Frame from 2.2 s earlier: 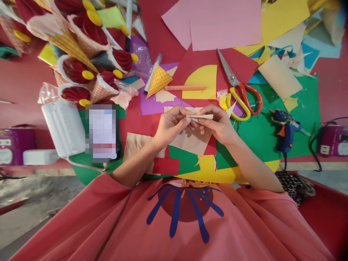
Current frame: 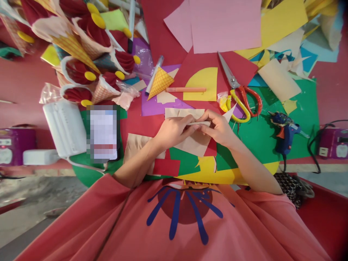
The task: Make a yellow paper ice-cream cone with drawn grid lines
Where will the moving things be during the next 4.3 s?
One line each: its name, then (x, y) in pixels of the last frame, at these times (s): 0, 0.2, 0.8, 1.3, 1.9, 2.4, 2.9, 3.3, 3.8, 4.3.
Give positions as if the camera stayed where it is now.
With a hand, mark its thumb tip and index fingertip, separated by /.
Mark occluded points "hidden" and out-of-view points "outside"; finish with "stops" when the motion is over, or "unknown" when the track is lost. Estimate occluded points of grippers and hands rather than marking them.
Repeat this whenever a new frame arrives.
small folded beige paper piece: (200, 123) (201, 124) (200, 121) (201, 118) (202, 118) (202, 119) (202, 119) (198, 117) (201, 116) (205, 114)
left hand: (197, 125)/(190, 127) (196, 125)/(189, 129) (196, 122)/(183, 130) (194, 119)/(181, 130) (195, 119)/(193, 127) (196, 122)/(197, 120) (197, 123)/(195, 120) (197, 122)/(196, 117) (193, 117)/(191, 109) (162, 93)/(156, 82)
right hand: (194, 126)/(198, 126) (194, 130)/(199, 126) (197, 123)/(195, 121) (199, 120)/(197, 117) (202, 118)/(201, 116) (203, 119)/(202, 115) (197, 125)/(199, 118) (200, 122)/(198, 113) (205, 117)/(203, 115) (208, 113)/(207, 114)

